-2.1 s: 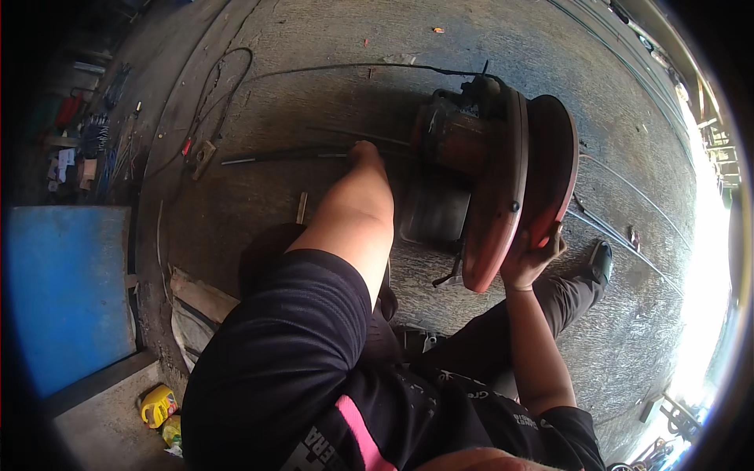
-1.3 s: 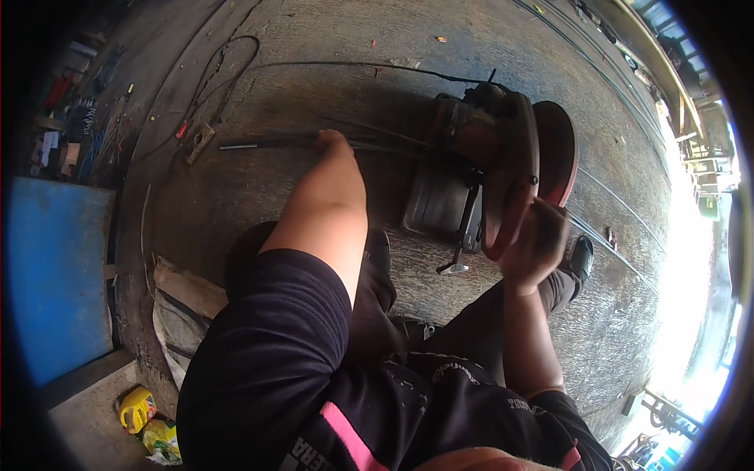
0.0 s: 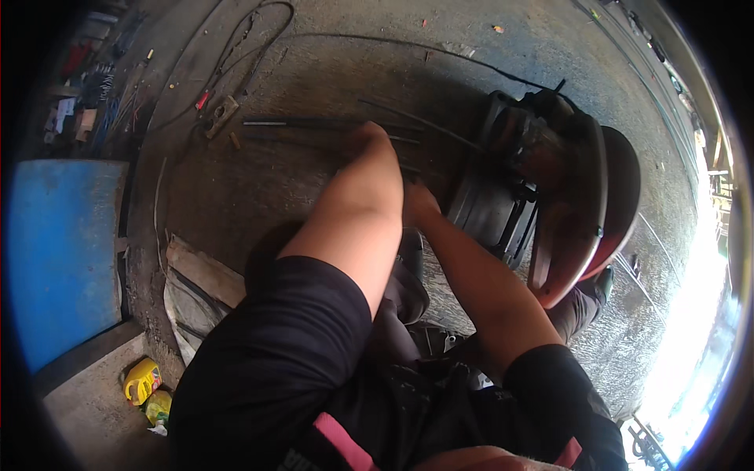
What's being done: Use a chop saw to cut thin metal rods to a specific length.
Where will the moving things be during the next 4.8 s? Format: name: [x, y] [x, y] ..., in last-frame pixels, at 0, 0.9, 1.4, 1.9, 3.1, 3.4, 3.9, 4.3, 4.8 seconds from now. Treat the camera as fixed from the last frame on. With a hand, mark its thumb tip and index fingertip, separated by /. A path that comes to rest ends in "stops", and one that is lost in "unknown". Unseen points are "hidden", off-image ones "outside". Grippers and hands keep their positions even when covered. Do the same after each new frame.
left hand: [342, 135]/[349, 133] [474, 217]/[486, 218] [474, 221]/[485, 224] [469, 236]/[483, 237] [468, 242]/[482, 243] [474, 239]/[490, 241] stops
right hand: [401, 200]/[402, 189] [477, 270]/[477, 260] [491, 262]/[487, 254] [493, 275]/[494, 267] [467, 261]/[467, 261] [471, 262]/[470, 261] [478, 266]/[478, 261] [479, 269]/[478, 266] [485, 266]/[480, 266]

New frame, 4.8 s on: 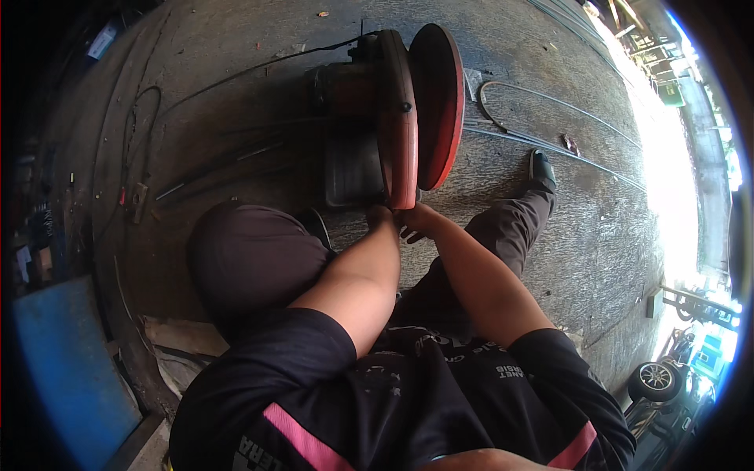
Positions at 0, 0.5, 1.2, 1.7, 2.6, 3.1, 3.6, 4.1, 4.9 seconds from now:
red chop saw: [397, 113] [397, 113] [397, 113] [397, 113] [397, 113] [395, 108] [406, 76] [403, 69] [396, 110]
left hand: [382, 200]/[395, 197] [371, 200]/[382, 202] [389, 214]/[369, 206] [386, 216]/[351, 201] [445, 187]/[449, 172] [425, 131]/[404, 133] [430, 49]/[421, 48] [431, 33]/[383, 11] [413, 137]/[379, 99]
right hand: [390, 214]/[390, 218] [396, 214]/[396, 214] [393, 218]/[397, 212] [386, 215]/[394, 214] [437, 184]/[442, 177] [425, 134]/[439, 116] [435, 53]/[452, 52] [437, 31]/[446, 34] [433, 106]/[453, 80]

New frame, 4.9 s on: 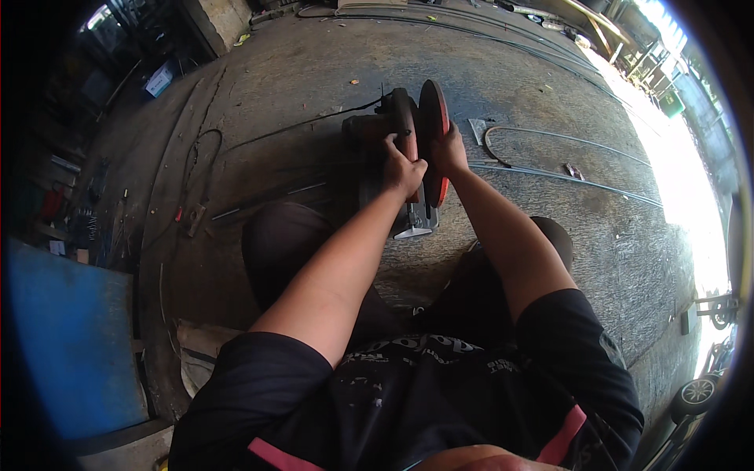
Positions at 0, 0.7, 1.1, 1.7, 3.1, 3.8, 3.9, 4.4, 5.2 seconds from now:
left hand: [421, 161]/[394, 135] [420, 169]/[397, 144] [420, 172]/[396, 144] [424, 175]/[398, 151] [431, 174]/[397, 151] [427, 174]/[397, 151] [428, 174]/[397, 152] [422, 177]/[397, 152] [423, 180]/[397, 154]
right hand: [435, 140]/[448, 120] [435, 149]/[447, 130] [432, 135]/[448, 131] [435, 137]/[445, 138] stops

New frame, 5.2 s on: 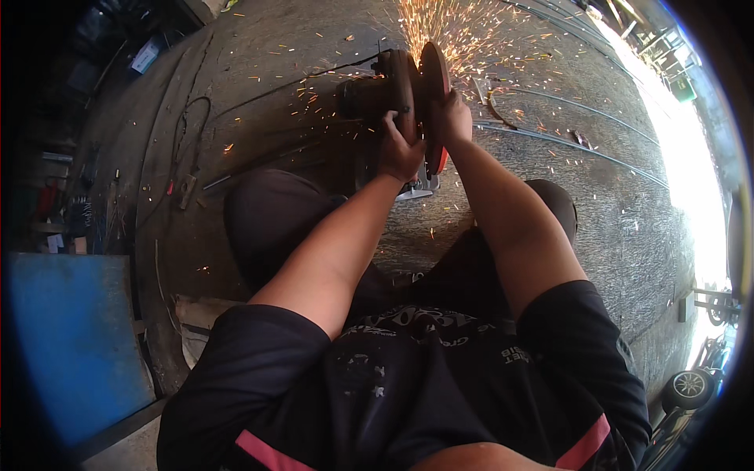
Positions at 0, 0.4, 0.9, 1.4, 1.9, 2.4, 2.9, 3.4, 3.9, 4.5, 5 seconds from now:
red chop saw: [403, 108] [402, 112] [405, 108] [414, 66] [413, 41] [404, 50] stops
left hand: [423, 140]/[395, 112] [418, 153]/[392, 124] [419, 146]/[391, 120] [420, 14]/[404, 17] outside [392, 160]/[387, 167] [405, 207]/[397, 205] [398, 200]/[398, 197] [401, 216]/[395, 213] [398, 188]/[393, 195] [404, 196]/[383, 190]
right hand: [437, 101]/[447, 100] [436, 109]/[445, 108] [434, 109]/[446, 107] [451, 46]/[456, 37] [445, 7]/[448, 4] [395, 154]/[402, 146] [422, 204]/[424, 204] [424, 210]/[428, 211] [406, 197]/[422, 200] [441, 205]/[439, 207] [438, 208]/[435, 208]

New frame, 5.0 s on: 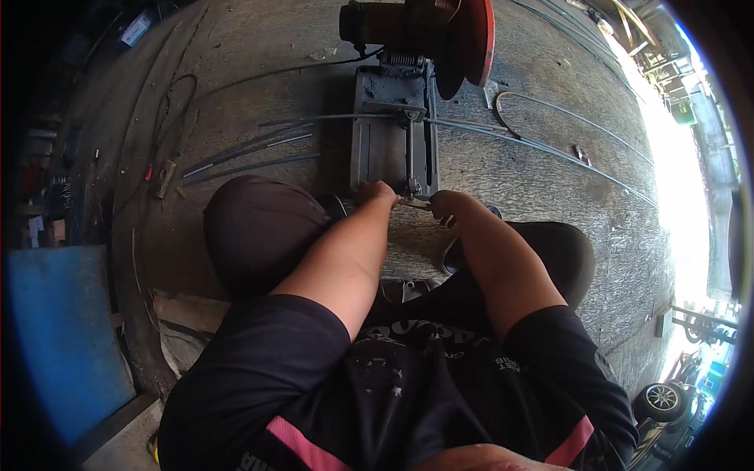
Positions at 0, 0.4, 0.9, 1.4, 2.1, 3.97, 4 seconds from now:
left hand: [398, 199]/[376, 189] [385, 188]/[368, 179] [390, 182]/[377, 183] [390, 181]/[377, 183] [391, 201]/[382, 199] [416, 186]/[393, 179] [416, 186]/[393, 179]
right hand: [433, 214]/[429, 212] [431, 209]/[423, 204] [432, 211]/[429, 209] [429, 207]/[425, 209] [445, 200]/[445, 203] [431, 206]/[432, 209] [432, 206]/[432, 209]

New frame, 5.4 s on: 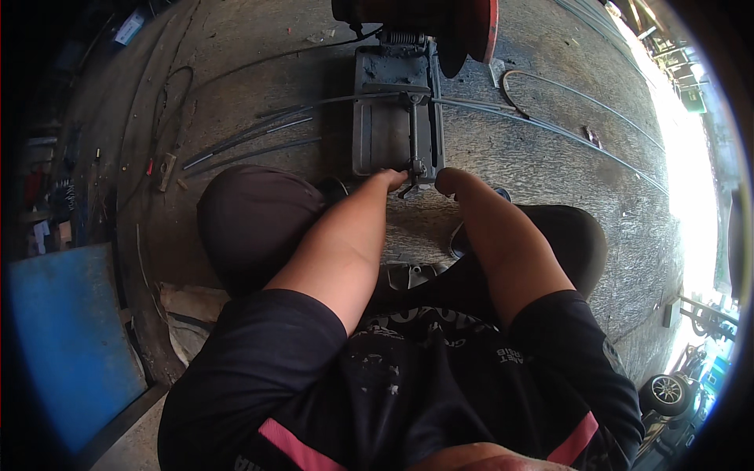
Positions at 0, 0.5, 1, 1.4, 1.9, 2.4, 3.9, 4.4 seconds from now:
red chop saw: [417, 32] [417, 32] [417, 32] [417, 32] [417, 32] [417, 32] [426, 13] [424, 36]
short thin metal rod: [342, 99] [342, 99] [347, 101] [337, 111] [253, 70] [344, 58] [489, 134] [463, 171]
left hand: [407, 174]/[388, 169] [380, 171]/[365, 169] [338, 119]/[341, 125] [317, 112]/[322, 108] [282, 70]/[287, 74] [334, 33]/[350, 35] outside outside
right hand: [441, 190]/[443, 193] [425, 184]/[427, 191] [362, 119]/[356, 119] [364, 119]/[356, 118] [323, 92]/[327, 79] [362, 90]/[364, 83] [497, 93]/[484, 97] [457, 128]/[445, 135]

